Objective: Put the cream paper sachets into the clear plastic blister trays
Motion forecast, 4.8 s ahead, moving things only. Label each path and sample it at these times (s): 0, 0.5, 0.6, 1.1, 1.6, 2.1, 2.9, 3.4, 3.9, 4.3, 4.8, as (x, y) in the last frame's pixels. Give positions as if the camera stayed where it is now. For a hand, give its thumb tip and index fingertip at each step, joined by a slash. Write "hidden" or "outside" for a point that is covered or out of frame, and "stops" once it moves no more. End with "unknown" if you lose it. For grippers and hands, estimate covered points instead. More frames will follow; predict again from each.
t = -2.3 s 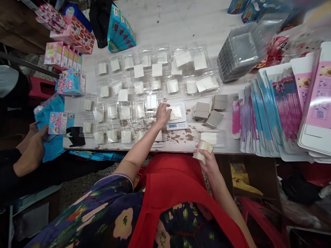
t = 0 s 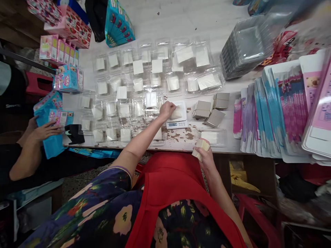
thick stack of cream paper sachets: (201, 149) (202, 149) (202, 149) (202, 147) (204, 146) (208, 145) (200, 146) (203, 150) stops
left hand: (174, 108)/(175, 108) (168, 112)/(167, 107) (172, 116)/(171, 106) (178, 119)/(180, 105) (198, 146)/(198, 146) (199, 143)/(196, 142) (174, 113)/(175, 112) (170, 112)/(170, 106) (166, 115)/(168, 113) (174, 109)/(177, 103) (176, 111)/(177, 109)
right hand: (196, 147)/(201, 139) (196, 148)/(201, 141) (196, 148)/(200, 141) (199, 146)/(203, 138) (199, 144)/(205, 134) (207, 145)/(209, 134) (195, 146)/(199, 137) (199, 148)/(202, 141) (197, 149)/(200, 142) (198, 150)/(200, 145) (200, 149)/(201, 146)

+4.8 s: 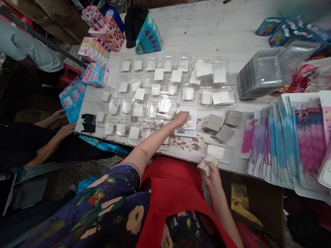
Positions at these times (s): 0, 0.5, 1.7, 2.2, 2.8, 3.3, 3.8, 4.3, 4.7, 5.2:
thick stack of cream paper sachets: (208, 164) (201, 161) (203, 153) (204, 153) (204, 151) (210, 156) (208, 157) stops
small bundle of cream paper sachets: (187, 121) (147, 127) stops
small bundle of cream paper sachets: hidden hidden hidden hidden (187, 136) (189, 119) (188, 119) (188, 119) (188, 120) (188, 122)
left hand: (187, 119)/(188, 118) (149, 125)/(148, 122) (196, 156)/(196, 156) (199, 155)/(196, 155) (188, 132)/(189, 132) (186, 115)/(185, 111) (176, 119)/(177, 119) (180, 117)/(182, 114) (185, 120)/(189, 113) (186, 120)/(189, 120)
right hand: (205, 162)/(207, 159) (199, 157)/(201, 154) (195, 151)/(204, 144) (197, 155)/(203, 142) (199, 151)/(203, 140) (207, 156)/(210, 146) (205, 157)/(207, 148) (203, 157)/(206, 149) stops

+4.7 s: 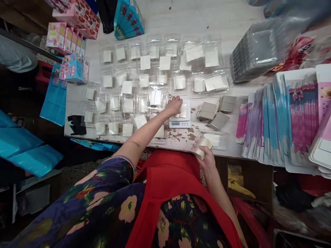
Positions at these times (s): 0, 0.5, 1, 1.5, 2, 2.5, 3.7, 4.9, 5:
thick stack of cream paper sachets: (203, 147) (202, 148) (193, 145) (187, 143) (184, 135) (189, 137) (185, 138) (195, 136) (198, 138)
small bundle of cream paper sachets: (182, 110) (181, 113) (121, 120) stops
left hand: (178, 111)/(181, 104) (179, 111)/(182, 111) (123, 121)/(122, 117) (118, 121)/(120, 114) (181, 145)/(181, 138) (182, 141)/(182, 142) (181, 140)/(181, 140) (192, 135)/(192, 131) (187, 130)/(187, 128)
right hand: (199, 146)/(202, 138) (199, 147)/(202, 140) (190, 143)/(193, 138) (183, 142)/(186, 136) (176, 134)/(184, 127) (180, 136)/(189, 127) (181, 137)/(184, 125) (191, 141)/(196, 129) (194, 140)/(198, 129)

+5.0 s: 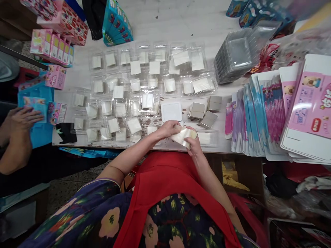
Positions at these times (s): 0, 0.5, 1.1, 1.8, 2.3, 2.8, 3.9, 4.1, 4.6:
thick stack of cream paper sachets: (189, 137) (196, 143) (195, 149) (192, 147) (192, 147) (188, 143) (198, 141) (207, 139) (214, 140)
small bundle of cream paper sachets: (179, 136) (174, 113) (172, 111) stops
left hand: (179, 130)/(179, 128) (172, 110)/(173, 108) (192, 161)/(191, 151) (172, 118)/(175, 116) (169, 116)/(171, 117) (180, 144)/(182, 145) (197, 156)/(197, 141) (206, 148)/(208, 135) (246, 68)/(248, 64)
right hand: (185, 139)/(189, 128) (192, 144)/(195, 134) (198, 147)/(195, 139) (195, 145)/(194, 137) (193, 146)/(193, 138) (190, 139)/(187, 132) (200, 139)/(197, 133) (207, 137)/(206, 131) (217, 137)/(214, 131)

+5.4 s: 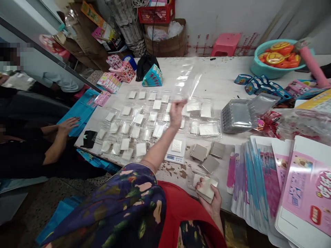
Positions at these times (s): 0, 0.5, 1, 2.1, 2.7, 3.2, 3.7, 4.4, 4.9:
thick stack of cream paper sachets: (206, 189) (198, 181) (198, 180) (197, 182) (189, 171) (190, 166) (189, 164) (182, 163) (179, 168)
small bundle of cream paper sachets: (177, 145) (177, 145) (177, 145) hidden (162, 115) stops
clear plastic blister tray: (186, 81) (159, 118) hidden (162, 117) stops
left hand: (183, 103)/(184, 103) (158, 118)/(157, 119) unknown
right hand: (211, 184)/(211, 178) (201, 176)/(202, 170) (201, 175)/(200, 168) (200, 176)/(199, 171) (190, 164)/(192, 158) (181, 160)/(191, 154) (183, 160)/(191, 154) (175, 160)/(182, 152) (171, 164)/(179, 155)

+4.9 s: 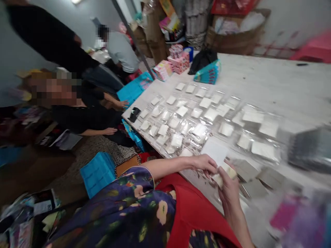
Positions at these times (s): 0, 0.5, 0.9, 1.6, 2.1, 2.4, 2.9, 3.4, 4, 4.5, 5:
thick stack of cream paper sachets: (225, 174) (227, 177) (224, 175) (222, 178) (220, 186) (221, 185) (221, 186) (222, 187) (222, 200) (226, 202) (224, 198)
small bundle of cream paper sachets: hidden hidden hidden (212, 171) (220, 166) (218, 164) (219, 166) (213, 159) (216, 152) (217, 152) (220, 151)
left hand: (217, 174)/(216, 173) (224, 178)/(220, 177) (215, 172)/(214, 170) (213, 168)/(216, 167) (218, 162)/(218, 158) (214, 160)/(215, 157) (216, 163)/(217, 158) (209, 155)/(211, 152) (213, 150)/(215, 148) (214, 147)/(216, 145) (217, 206)/(225, 189)
right hand: (218, 166)/(225, 161) (223, 174)/(230, 167) (216, 171)/(225, 165) (214, 173)/(224, 167) (214, 179)/(215, 173) (217, 180)/(216, 174) unknown

